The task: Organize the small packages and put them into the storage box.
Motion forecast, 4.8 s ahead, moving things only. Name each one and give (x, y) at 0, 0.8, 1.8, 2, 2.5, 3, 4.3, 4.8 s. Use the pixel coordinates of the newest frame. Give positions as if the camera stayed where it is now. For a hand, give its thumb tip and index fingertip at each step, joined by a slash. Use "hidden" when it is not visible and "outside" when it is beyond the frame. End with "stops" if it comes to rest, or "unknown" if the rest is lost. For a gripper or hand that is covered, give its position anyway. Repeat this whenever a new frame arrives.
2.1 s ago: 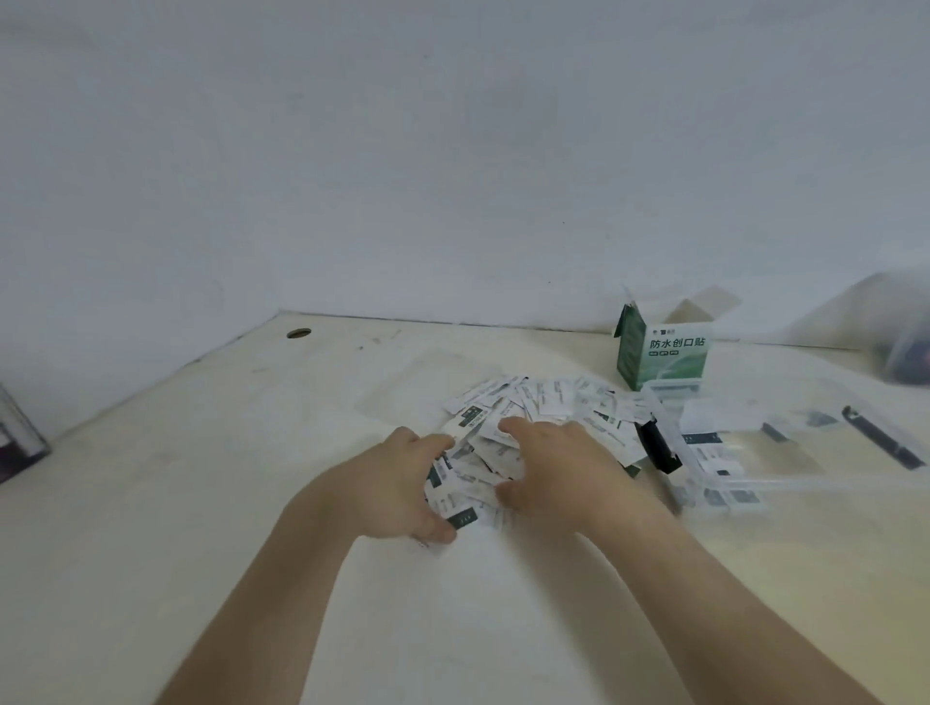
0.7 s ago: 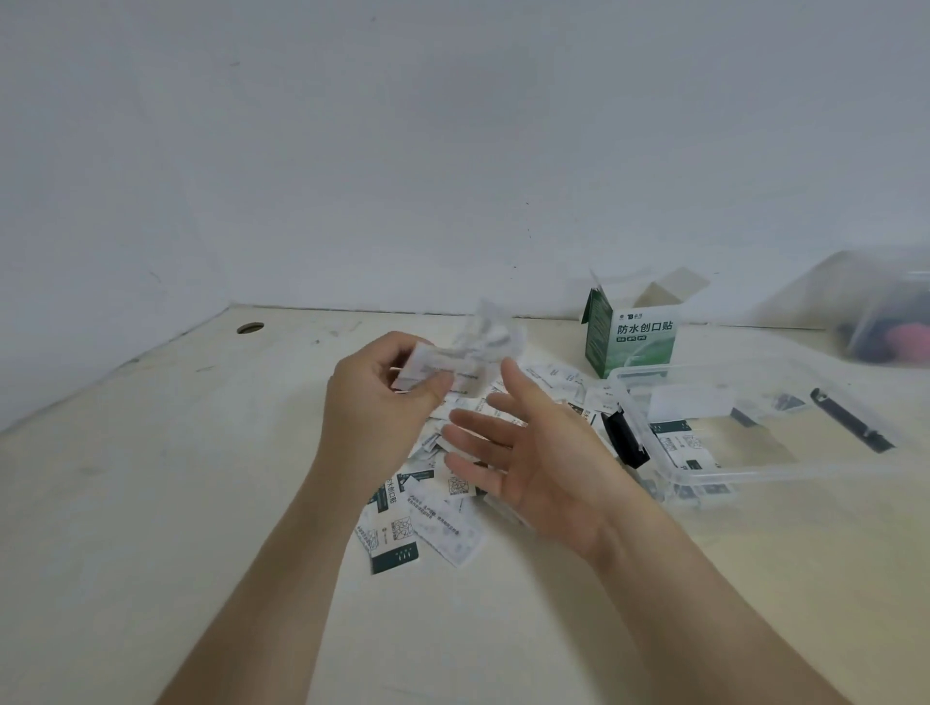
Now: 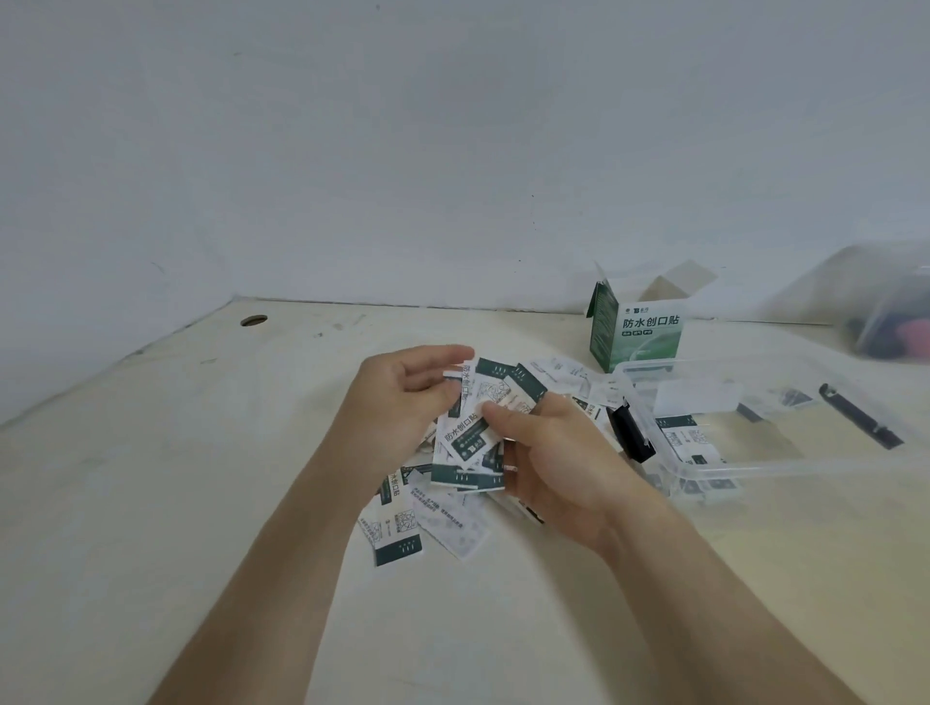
stack of white and green bandage packets: (480, 422) (491, 414) (515, 402) (510, 404) (532, 407) (540, 409) (532, 422) (536, 434)
left hand: (455, 384)/(473, 351) (467, 377)/(472, 353) (552, 480)/(533, 314) (548, 473)/(525, 313) (476, 456)/(451, 386) (473, 467)/(468, 431) (487, 489)/(462, 437) (471, 390)/(463, 394)
right hand: (478, 409)/(457, 401) (492, 398)/(489, 374) (505, 380)/(475, 381) (489, 357)/(454, 380) (508, 377)/(509, 365) (516, 388)/(518, 343) (512, 383)/(509, 364) (503, 395)/(506, 372)

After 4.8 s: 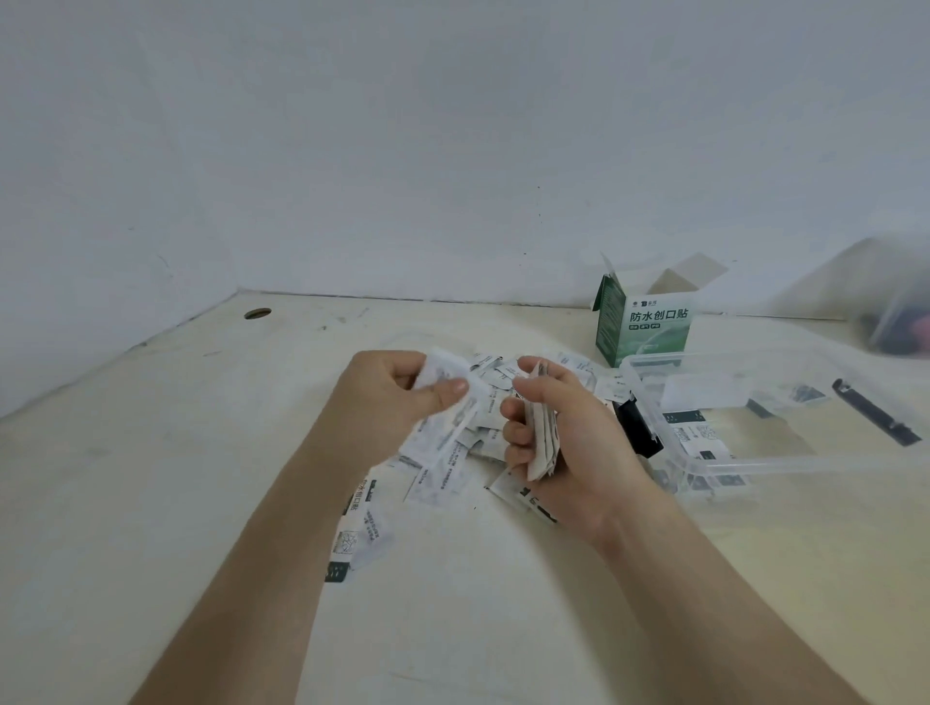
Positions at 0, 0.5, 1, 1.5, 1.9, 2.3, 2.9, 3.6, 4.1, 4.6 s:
stack of white and green bandage packets: (541, 429) (508, 414) (510, 422) (530, 416) (521, 404) (523, 418) (487, 404) (486, 400) (479, 384) (466, 376)
left hand: (474, 383)/(467, 387) (493, 354)/(502, 365) (516, 357)/(512, 375) (571, 489)/(555, 328) (568, 461)/(544, 338) (490, 381)/(513, 356) (469, 377)/(483, 372) (389, 469)/(409, 445) (429, 343)/(428, 320) (429, 326)/(426, 320)
right hand: (507, 389)/(510, 365) (476, 377)/(458, 376) (506, 353)/(460, 366) (510, 348)/(479, 373) (492, 368)/(478, 371) (488, 399)/(470, 406) (499, 376)/(480, 401) (493, 378)/(475, 399) (500, 355)/(456, 377) (491, 359)/(452, 384)

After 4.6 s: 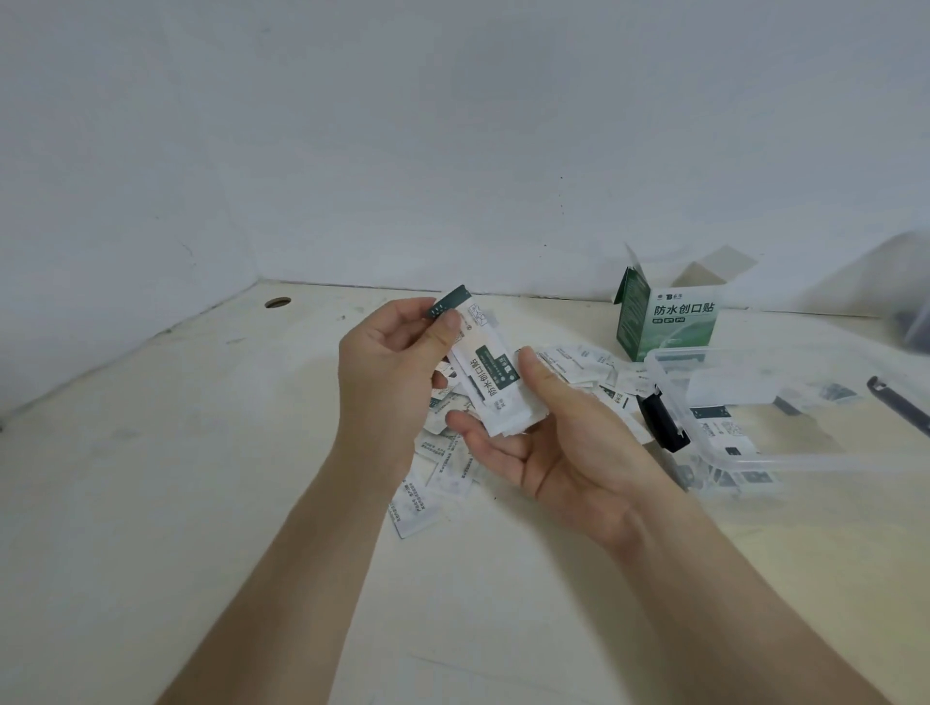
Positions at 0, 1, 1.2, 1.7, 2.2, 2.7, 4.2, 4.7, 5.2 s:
stack of white and green bandage packets: (490, 366) (506, 373) (496, 395) (497, 415) (504, 397) (487, 382) (822, 406) (789, 423) (795, 438)
left hand: (453, 315)/(450, 309) (487, 314)/(491, 279) (472, 317)/(499, 331) (484, 317)/(492, 344) (539, 457)/(551, 315) (530, 393)/(521, 312) (762, 398)/(767, 426) (748, 407)/(709, 447) (748, 397)/(714, 440)
right hand: (516, 349)/(475, 374) (504, 360)/(504, 372) (477, 382)/(507, 398) (478, 388)/(480, 413) (494, 378)/(470, 408) (492, 388)/(496, 399) (808, 416)/(841, 420) (769, 438)/(812, 433) (801, 425)/(786, 425)

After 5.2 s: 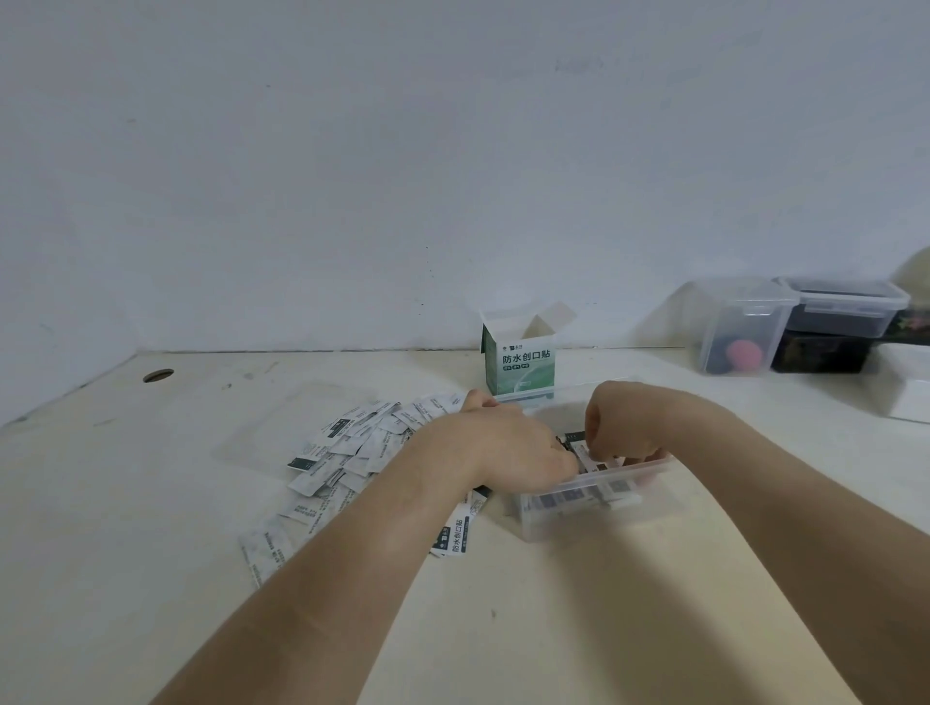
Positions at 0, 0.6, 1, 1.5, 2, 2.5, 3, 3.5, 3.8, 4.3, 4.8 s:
left hand: (554, 431)/(530, 470) (566, 436)/(532, 474) (543, 410)/(565, 435) (537, 414)/(555, 438) (533, 415)/(550, 438) (538, 414)/(559, 431) (541, 406)/(560, 411) (362, 434)/(386, 434) (367, 487)/(375, 432) (347, 443)/(365, 446) (347, 421)/(343, 416)
right hand: (607, 446)/(601, 447) (594, 441)/(597, 451) (588, 414)/(613, 445) (541, 438)/(603, 489) (606, 439)/(625, 452) (606, 431)/(620, 442) (594, 432)/(609, 446) (458, 383)/(450, 403) (382, 464)/(371, 441) (397, 456)/(395, 460) (386, 422)/(386, 436)

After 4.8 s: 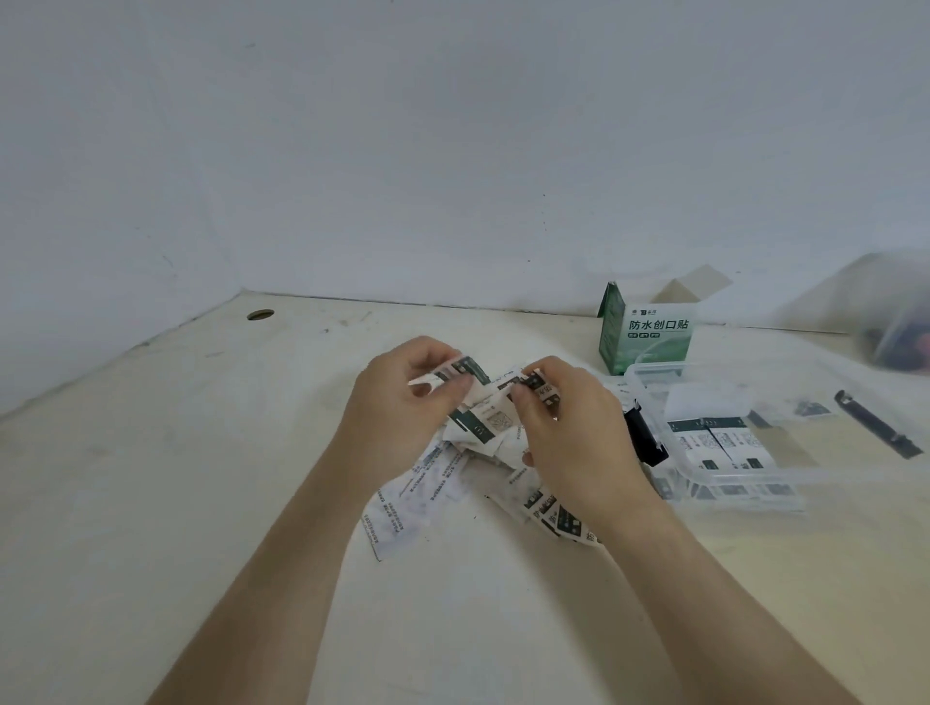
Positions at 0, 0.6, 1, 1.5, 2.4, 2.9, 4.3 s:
stack of white and green bandage packets: (491, 404) (506, 418) (518, 418) (546, 413) (514, 420) (514, 427) (539, 418)
left hand: (469, 377)/(468, 371) (492, 390)/(491, 357) (474, 420)/(471, 380) (457, 377)/(465, 393) (478, 380)/(491, 344) (527, 476)/(551, 325) (411, 407)/(418, 419)
right hand: (513, 382)/(512, 399) (507, 370)/(488, 382) (521, 411)/(507, 382) (548, 430)/(539, 386) (505, 376)/(467, 402) (504, 373)/(460, 395) (530, 404)/(509, 406)

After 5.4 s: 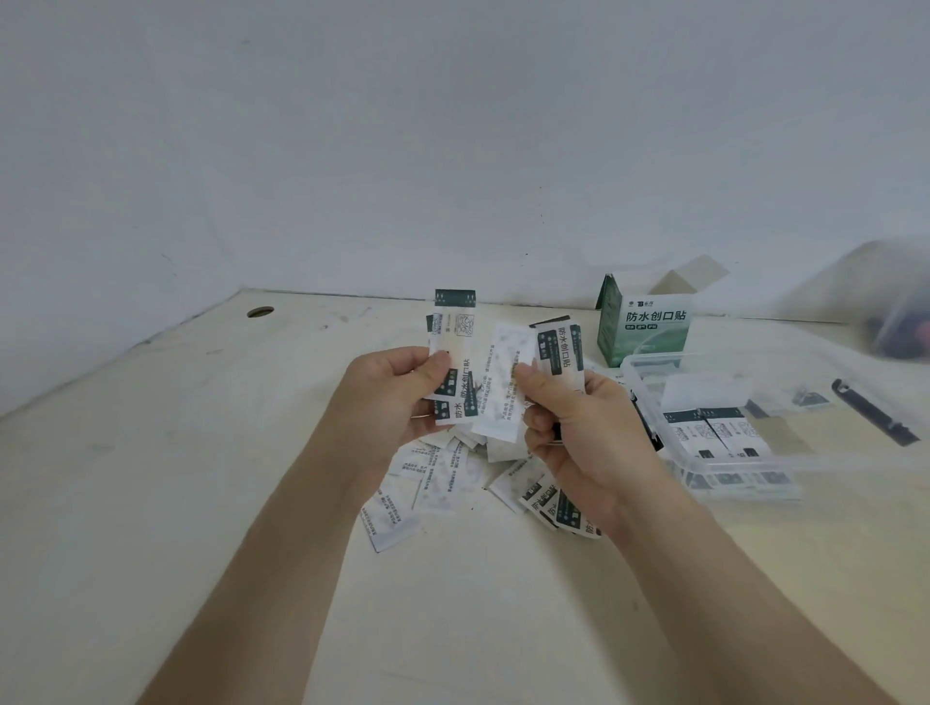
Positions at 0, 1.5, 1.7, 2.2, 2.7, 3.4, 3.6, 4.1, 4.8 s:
stack of white and green bandage packets: (557, 371) (546, 397) (528, 411) (497, 390) (474, 398) (468, 366) (508, 357) (516, 351) (715, 298)
left hand: (446, 360)/(463, 365) (545, 432)/(549, 335) (554, 501)/(567, 335) (526, 427)/(531, 338) (446, 349)/(428, 388) (417, 337)/(419, 383) (464, 316)/(480, 375) (492, 341)/(506, 329) (665, 301)/(700, 282)
right hand: (510, 373)/(533, 379) (515, 380)/(492, 376) (496, 423)/(495, 424) (493, 414)/(474, 395) (453, 417)/(442, 385) (473, 368)/(473, 363) (519, 344)/(522, 347) (532, 329)/(519, 330) (706, 301)/(695, 305)

